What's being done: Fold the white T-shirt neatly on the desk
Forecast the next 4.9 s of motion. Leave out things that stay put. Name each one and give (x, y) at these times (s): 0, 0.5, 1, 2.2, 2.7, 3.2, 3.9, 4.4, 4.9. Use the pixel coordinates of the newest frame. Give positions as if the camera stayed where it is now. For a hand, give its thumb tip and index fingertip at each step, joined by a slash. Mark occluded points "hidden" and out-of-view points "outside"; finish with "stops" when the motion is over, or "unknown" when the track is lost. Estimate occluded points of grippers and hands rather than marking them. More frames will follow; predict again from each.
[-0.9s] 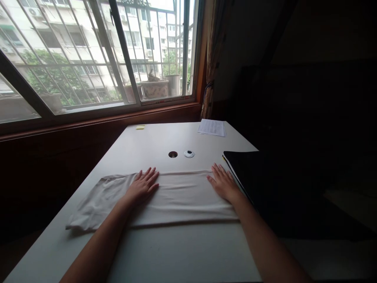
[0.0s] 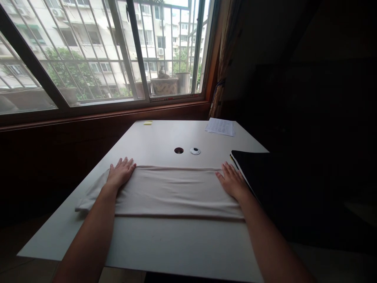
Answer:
white T-shirt: (167, 192) (167, 192) (167, 192) (165, 192) (166, 192) (172, 194) (154, 200) (161, 197) (183, 202)
left hand: (134, 164)/(132, 159) (127, 163)/(125, 159) (127, 163)/(124, 159) (125, 163)/(122, 159) (128, 167)/(129, 161) (118, 185)/(123, 177) (122, 182)/(126, 175) (128, 185)/(133, 183) (145, 183)/(148, 183)
right hand: (218, 173)/(223, 165) (218, 172)/(224, 165) (219, 172)/(225, 164) (228, 183)/(231, 187) (229, 178)/(230, 169) (246, 170)/(250, 159) (150, 178)/(146, 161) (199, 196)/(195, 186) (201, 207)/(194, 197)

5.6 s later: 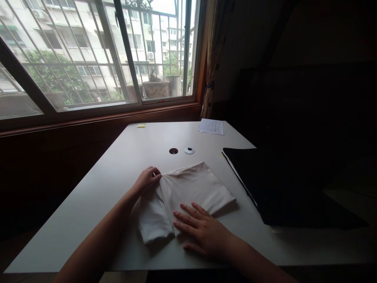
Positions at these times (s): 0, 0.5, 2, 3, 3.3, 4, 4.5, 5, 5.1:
white T-shirt: (184, 197) (183, 197) (172, 189) (168, 207) (169, 206) (172, 201) (176, 204) (186, 198) (186, 198)
left hand: (161, 175)/(160, 177) (160, 181)/(163, 179) (139, 171)/(144, 171) (142, 181)/(146, 177) (161, 182)/(165, 172) (160, 180)/(162, 170) (159, 185)/(161, 173) (163, 195)/(168, 186) (163, 193)/(167, 190)
right hand: (185, 250)/(173, 224) (181, 222)/(181, 223) (157, 209)/(154, 210) (169, 196)/(164, 186) (171, 189)/(169, 174) (206, 186)/(207, 175) (216, 184)/(212, 178) (204, 163)/(206, 163) (203, 163)/(207, 164)

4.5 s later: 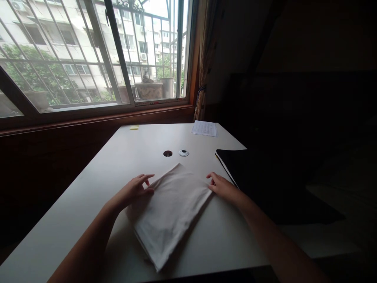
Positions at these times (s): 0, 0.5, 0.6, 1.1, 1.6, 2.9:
white T-shirt: (171, 208) (181, 202) (182, 202) (180, 201) (179, 212) (257, 169)
left hand: (154, 190)/(156, 177) (158, 201)/(163, 191) (158, 199)/(162, 194) (164, 186)/(162, 171) (169, 185)/(159, 171) (247, 163)/(227, 148)
right hand: (210, 186)/(206, 180) (199, 165)/(200, 165) (198, 165)/(201, 167) (196, 178)/(201, 165) (198, 202)/(200, 182) (277, 162)/(278, 159)

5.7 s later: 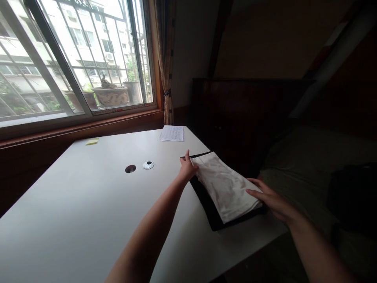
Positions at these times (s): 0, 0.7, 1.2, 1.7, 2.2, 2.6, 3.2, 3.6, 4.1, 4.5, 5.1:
left hand: (197, 168)/(187, 151) (234, 213)/(228, 196) (226, 198)/(227, 196) (224, 191)/(224, 186) (207, 186)/(206, 175) (208, 208)/(211, 192) (142, 208)/(147, 191) (134, 213)/(135, 193) (138, 220)/(139, 198) (138, 228)/(140, 200) (139, 228)/(140, 201)
right hand: (246, 188)/(246, 180) (247, 190)/(250, 181) (251, 190)/(253, 182) (246, 184)/(243, 176) (207, 163)/(205, 157) (194, 166)/(193, 158) (178, 174)/(179, 165) (165, 201)/(163, 181) (148, 226)/(146, 201) (143, 227)/(141, 198) (140, 229)/(138, 201)

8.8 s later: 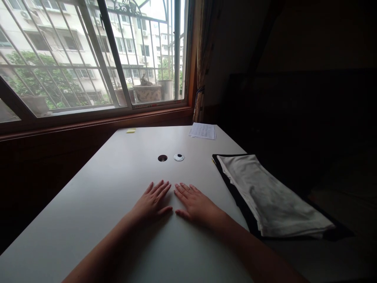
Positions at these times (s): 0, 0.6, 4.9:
white T-shirt: (265, 196) (266, 194) (67, 202)
left hand: (171, 208)/(172, 185) (164, 197)/(170, 185) (112, 185)/(116, 178)
right hand: (176, 213)/(173, 191) (246, 178)/(246, 182) (207, 176)/(200, 171)

